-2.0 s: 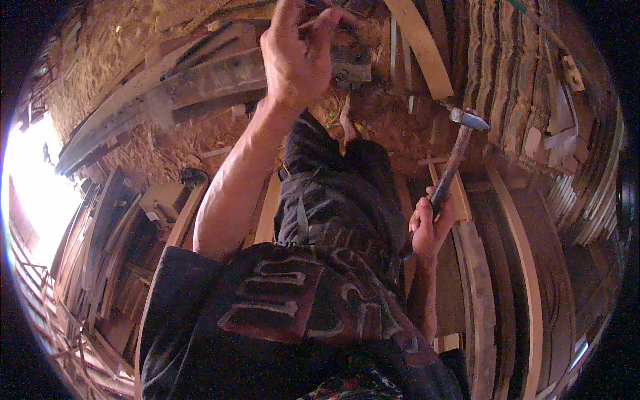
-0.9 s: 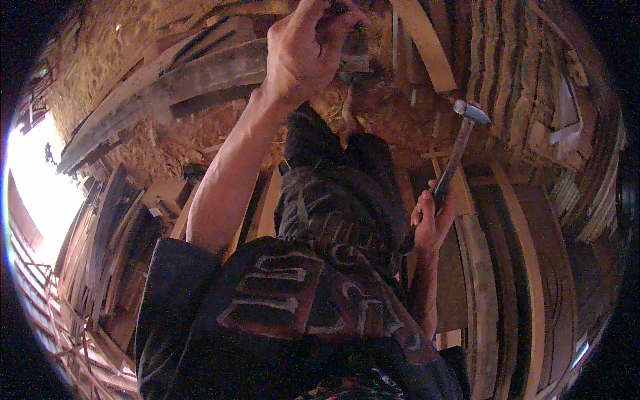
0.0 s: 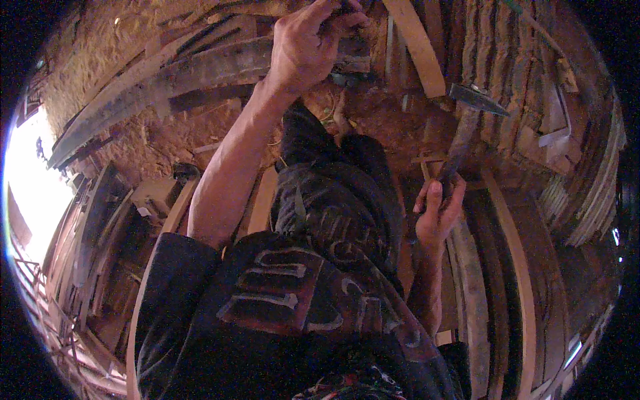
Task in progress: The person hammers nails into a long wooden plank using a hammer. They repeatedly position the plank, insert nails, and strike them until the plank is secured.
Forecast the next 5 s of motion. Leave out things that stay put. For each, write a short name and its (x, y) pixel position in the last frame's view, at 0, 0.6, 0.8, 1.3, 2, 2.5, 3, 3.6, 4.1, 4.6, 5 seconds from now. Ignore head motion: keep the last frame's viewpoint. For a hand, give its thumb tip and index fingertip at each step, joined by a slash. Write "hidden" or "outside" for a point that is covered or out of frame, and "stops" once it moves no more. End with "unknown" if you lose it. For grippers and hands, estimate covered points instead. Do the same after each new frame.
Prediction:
hammer with dark grip: (462, 140) (472, 71) (468, 52) (432, 55) (411, 56) (558, 41) (444, 101) (427, 139) (421, 140) (398, 117) (408, 113)
thin metal chisel: (346, 10) (354, 5) (357, 6) (369, 26) (362, 25) (352, 24) (343, 23) (281, 27) (284, 31) outside (343, 14)
left hand: (345, 14)/(355, 11) (353, 18)/(353, 8) (356, 18)/(355, 8) (362, 35)/(369, 22) (355, 33)/(366, 18) (335, 37)/(352, 16) (359, 31)/(355, 21) (272, 10)/(287, 22) (268, 17)/(280, 28) outside (338, 23)/(354, 11)
right hand: (438, 181)/(440, 170) (451, 141)/(471, 120) (459, 130)/(478, 102) (445, 133)/(466, 100) (452, 129)/(468, 96) (445, 114)/(468, 87) (430, 145)/(435, 130) (410, 169)/(408, 157) (407, 172)/(403, 161) (388, 135)/(379, 129) (397, 133)/(388, 131)

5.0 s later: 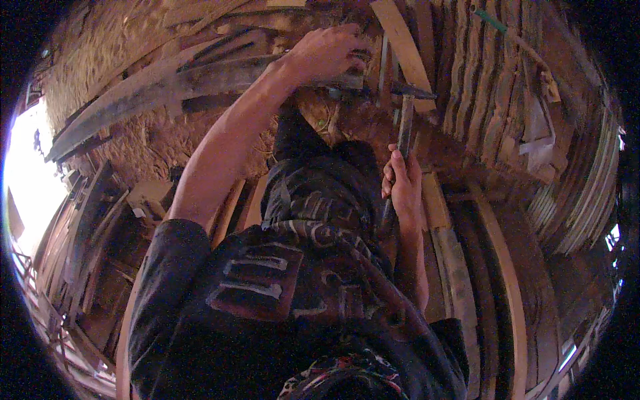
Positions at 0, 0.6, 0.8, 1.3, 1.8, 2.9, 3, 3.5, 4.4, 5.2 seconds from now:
hammer with dark grip: (405, 135) (409, 143) (414, 147) (408, 143) (418, 141) (429, 77) (431, 77) (461, 66) (452, 125) (303, 113)
thin metal chisel: (360, 50) (356, 79) (355, 90) (351, 119) (365, 48) (372, 48) (374, 48) (370, 49) (371, 23) (258, 99)
left hand: (355, 58)/(369, 48) (349, 82)/(361, 70) (355, 125)/(360, 115) (362, 123)/(355, 114) (365, 56)/(360, 42) (364, 58)/(367, 47) (364, 58)/(368, 50) (369, 62)/(367, 50) (364, 40)/(363, 28) (272, 85)/(279, 91)
right hand: (396, 151)/(388, 149) (397, 159)/(392, 156) (403, 163)/(396, 159) (393, 171)/(390, 170) (403, 168)/(400, 160) (436, 120)/(450, 102) (437, 117)/(454, 98) (438, 104)/(450, 91) (436, 154)/(433, 150) (317, 162)/(326, 145)

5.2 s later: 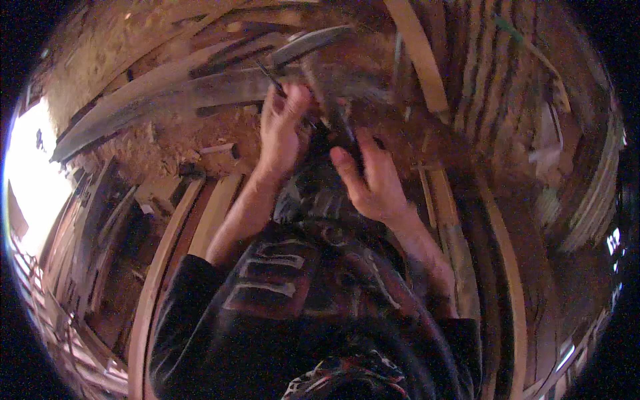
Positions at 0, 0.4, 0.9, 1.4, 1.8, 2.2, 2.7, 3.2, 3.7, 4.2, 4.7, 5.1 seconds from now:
hammer with dark grip: (325, 100) (197, 146) (166, 103) (193, 66) (195, 74) (192, 77) (190, 86) (192, 86) (188, 85) (189, 83) (185, 70) (157, 93)
thin metal chisel: (277, 85) (162, 136) (162, 90) hidden hidden hidden hidden hidden hidden hidden hidden hidden
black and orange pincers: (228, 55) (231, 58) (264, 24) (447, 92) (426, 114) (433, 90) (441, 79) (435, 64) (437, 69) (428, 98) (437, 112) (437, 78)
left hand: (293, 71)/(299, 76) (184, 120)/(179, 124) (175, 87)/(163, 98) (204, 58)/(197, 56) (202, 68)/(196, 63) (198, 74)/(191, 67) (194, 87)/(186, 79) (193, 88)/(186, 76) (189, 90)/(184, 77) (197, 80)/(188, 76) (193, 60)/(189, 55) (179, 50)/(167, 40)
right hand: (341, 151)/(347, 133) (262, 60)/(262, 42) (296, 28)/(280, 14) (478, 155)/(463, 130) (462, 180)/(442, 154) (493, 137)/(466, 129) (510, 93)/(482, 99) (497, 81)/(470, 81) (492, 88)/(470, 87) (464, 120)/(454, 137) (459, 149)/(461, 150) (467, 107)/(482, 96)

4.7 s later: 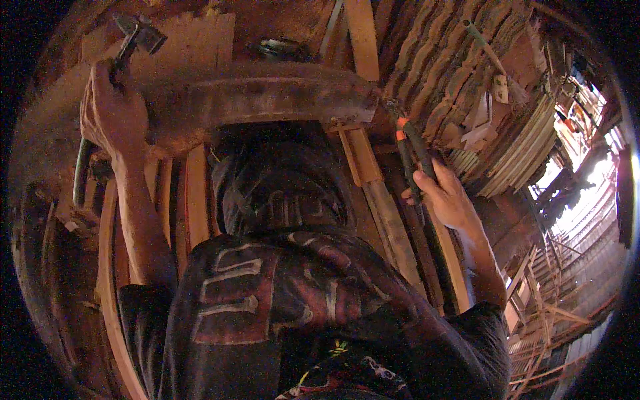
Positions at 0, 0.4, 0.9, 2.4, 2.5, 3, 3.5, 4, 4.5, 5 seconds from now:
hammer with dark grip: (108, 85) (75, 129) (50, 140) hidden hidden hidden (78, 94) (97, 46) (97, 51) (97, 51)
black and orange pincers: (411, 150) (429, 124) (432, 97) (417, 75) (418, 75) (422, 78) (377, 75) (403, 110) (388, 91) (390, 64)
left hand: (120, 67)/(114, 60) (100, 56)/(85, 43) unknown
right hand: (418, 173)/(416, 169) (438, 148)/(449, 133) (438, 122)/(452, 111) (409, 98)/(440, 96) (410, 94)/(441, 94) (418, 95)/(428, 89) (365, 85)/(367, 86) (395, 120)/(386, 118) (387, 108)/(387, 100) (392, 76)/(389, 65)

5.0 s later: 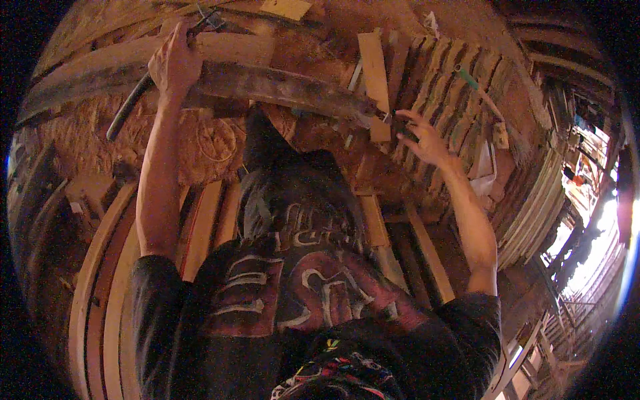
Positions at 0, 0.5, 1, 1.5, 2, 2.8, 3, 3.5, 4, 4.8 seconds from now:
hammer with dark grip: (168, 60) (160, 63) (163, 58) (170, 46) (170, 46) (185, 58) (190, 72) (191, 142) (309, 125) (402, 139)
thin metal chisel: hidden hidden hidden hidden hidden hidden hidden (149, 133) (265, 110) (167, 92)
black and orange pincers: (400, 126) (367, 132) (376, 132) (397, 123) (399, 119) (404, 73) (317, 49) (233, 52) (246, 48) (246, 48)
left hand: (189, 37)/(188, 25) (182, 42)/(172, 33) (185, 38)/(175, 37) (193, 29)/(183, 28) (194, 25)/(185, 23) (209, 37)/(202, 36) (203, 49)/(194, 56) (186, 111)/(173, 136) (292, 104)/(284, 123) (176, 91)/(178, 88)
right hand: (401, 137)/(400, 127) (355, 144)/(356, 121) (378, 142)/(379, 134) (403, 131)/(414, 131) (403, 124)/(412, 128) (399, 71)/(391, 74) (314, 56)/(320, 44) (247, 51)/(242, 42) (327, 177)/(329, 145) (420, 163)/(421, 149)

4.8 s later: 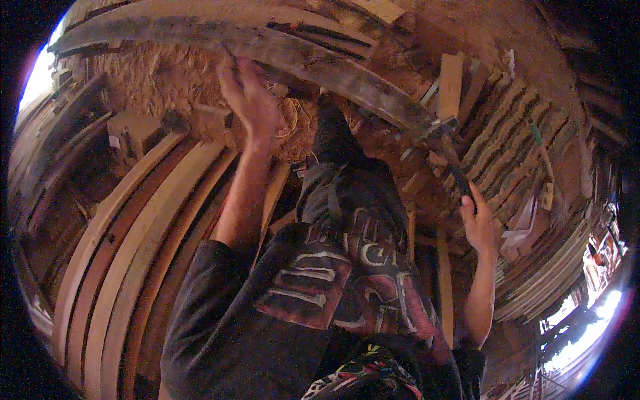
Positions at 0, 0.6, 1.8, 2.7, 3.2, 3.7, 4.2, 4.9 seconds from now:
hammer with dark grip: (455, 168) (418, 107) (427, 117) (453, 138) (457, 131) (476, 169) (473, 180) (478, 177)
thin metal chisel: (234, 60) (229, 7) outside (376, 37) (371, 63) (423, 68) (435, 81) (447, 87)
left hand: (244, 61)/(246, 58) outside outside (375, 42)/(367, 35) (384, 70)/(386, 60) (412, 50)/(421, 49) (424, 76)/(440, 73) (438, 88)/(446, 81)
right hand: (465, 196)/(469, 183) (441, 139)/(442, 119) (446, 149)/(450, 135) (463, 175)/(468, 163) (464, 165)/(469, 155) (461, 193)/(469, 188) (457, 202)/(459, 199) (463, 206)/(462, 193)

